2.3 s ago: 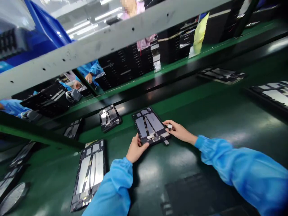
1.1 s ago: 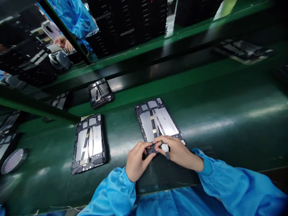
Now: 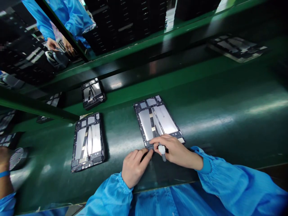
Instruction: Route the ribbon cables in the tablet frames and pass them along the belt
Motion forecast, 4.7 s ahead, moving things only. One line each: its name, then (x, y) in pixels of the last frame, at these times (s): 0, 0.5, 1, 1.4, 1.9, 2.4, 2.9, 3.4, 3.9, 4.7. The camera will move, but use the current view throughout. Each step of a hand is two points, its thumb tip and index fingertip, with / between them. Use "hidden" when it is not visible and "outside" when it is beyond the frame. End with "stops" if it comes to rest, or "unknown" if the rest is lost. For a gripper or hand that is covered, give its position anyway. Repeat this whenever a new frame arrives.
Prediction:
black tweezers with white wrap: (162, 150) (163, 149) (179, 153) (180, 148) (175, 154) (175, 154) (176, 153) (174, 160) (173, 133) (161, 130)
left hand: (147, 157)/(152, 150) (146, 157)/(153, 151) (149, 155)/(154, 149) (149, 155)/(154, 150) (147, 157)/(152, 152) (148, 158)/(153, 152) (147, 159)/(152, 152) (155, 180)/(162, 175) (151, 168)/(156, 162) (148, 158)/(151, 153)
right hand: (158, 148)/(148, 143) (160, 146)/(150, 142) (168, 151)/(159, 144) (169, 146)/(166, 148) (166, 154)/(159, 152) (165, 154)/(159, 152) (165, 153)/(161, 152) (164, 163)/(167, 163) (160, 142)/(165, 142) (152, 138)/(158, 138)

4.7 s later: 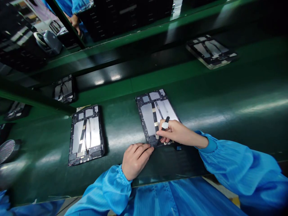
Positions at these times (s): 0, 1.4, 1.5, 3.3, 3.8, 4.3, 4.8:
open tablet frame with ribbon cables: (86, 134) (86, 134) (86, 134) (86, 133) (125, 125) (166, 115) (172, 121)
black tweezers with white wrap: (165, 125) (177, 128) (177, 128) hidden hidden hidden (227, 134)
left hand: (149, 153)/(153, 148) (148, 152)/(156, 146) (148, 151)/(157, 146) (99, 124)/(93, 116) (108, 132)/(109, 128) (155, 146)/(149, 129) (163, 151)/(156, 135)
right hand: (155, 134)/(160, 134) (165, 133)/(169, 136) (166, 133)/(169, 136) unknown

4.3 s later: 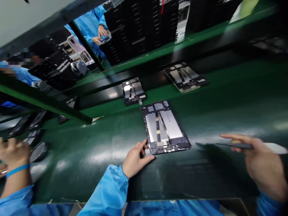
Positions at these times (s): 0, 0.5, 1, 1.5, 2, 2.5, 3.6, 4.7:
open tablet frame with ribbon cables: (164, 127) (168, 133) (170, 130) (175, 129) stops
black tweezers with white wrap: hidden (218, 148) (178, 162) (180, 160) (181, 160) (180, 160) (206, 164) (212, 175)
left hand: (152, 156)/(149, 139) (159, 160)/(153, 144) (165, 161)/(165, 161) (167, 163)/(168, 162) (170, 164)/(170, 162) (161, 166)/(169, 160) (164, 165)/(171, 160) (168, 186)/(175, 181)

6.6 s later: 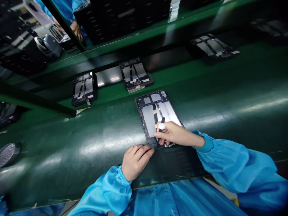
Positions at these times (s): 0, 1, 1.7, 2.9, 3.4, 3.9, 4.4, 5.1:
open tablet frame with ribbon cables: (158, 118) (158, 118) (158, 118) (159, 66) (152, 68) stops
open tablet frame with ribbon cables: (135, 74) (135, 74) (135, 74) (135, 74) (121, 77) (154, 119) (164, 123) (165, 119)
black tweezers with white wrap: (162, 126) (180, 129) (179, 129) (195, 125) (182, 121) (185, 119) (186, 135) (179, 147)
left hand: (149, 155)/(153, 150) (150, 154)/(157, 148) (151, 153)/(160, 147) (152, 84)/(152, 80) (108, 79)/(108, 84) (134, 119)/(130, 115) (148, 147)/(143, 129) (158, 146)/(159, 145)
right hand: (153, 137)/(157, 138) (167, 135)/(170, 138) (168, 134)/(172, 138) (182, 122)/(176, 119) (176, 118)/(167, 112) (178, 118)/(176, 106) (181, 143)/(180, 119) (170, 142)/(162, 136)

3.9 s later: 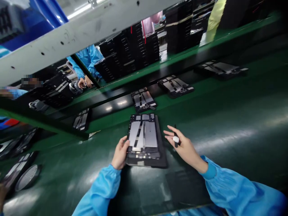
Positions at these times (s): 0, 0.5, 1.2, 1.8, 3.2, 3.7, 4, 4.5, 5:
open tablet frame with ribbon cables: (145, 140) (155, 143) (156, 140) (159, 139) (162, 142) stops
black tweezers with white wrap: (176, 139) (182, 156) (171, 167) (165, 168) (178, 162) (179, 168) (184, 167) (175, 178) (178, 198)
left hand: (132, 141)/(130, 137) (146, 170)/(141, 151) (152, 167)/(154, 166) (155, 170)/(155, 169) (153, 175)/(156, 168) (152, 175)/(156, 169) (150, 177)/(155, 171) (149, 184)/(154, 178) outside
right hand: (168, 139)/(167, 127) (178, 165)/(173, 139) (163, 162)/(155, 157) (162, 164)/(154, 163) (167, 162)/(157, 153) (169, 167)/(163, 167) (171, 166)/(166, 166) (164, 178)/(159, 176) (166, 203)/(172, 205)

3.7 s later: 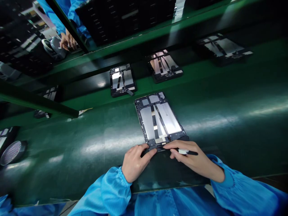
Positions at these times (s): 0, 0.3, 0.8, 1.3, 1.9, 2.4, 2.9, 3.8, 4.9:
black tweezers with white wrap: (182, 152) (187, 151) (177, 160) (176, 175) (175, 149) (159, 140) (159, 139) (173, 144) (172, 143)
left hand: (150, 155)/(155, 150) (147, 156)/(154, 152) (146, 162)/(152, 158) (152, 190)/(161, 190) (147, 186)/(156, 184) (141, 168)/(146, 165) (141, 168)/(145, 164) (141, 168)/(150, 163) (142, 165)/(152, 161)
right hand: (171, 150)/(164, 149) (174, 149)/(167, 149) (165, 160)/(159, 157) (163, 179)/(168, 180) (159, 158)/(166, 157) (147, 149)/(153, 149) (147, 150)/(152, 148) (160, 150)/(164, 152) (158, 149)/(164, 150)

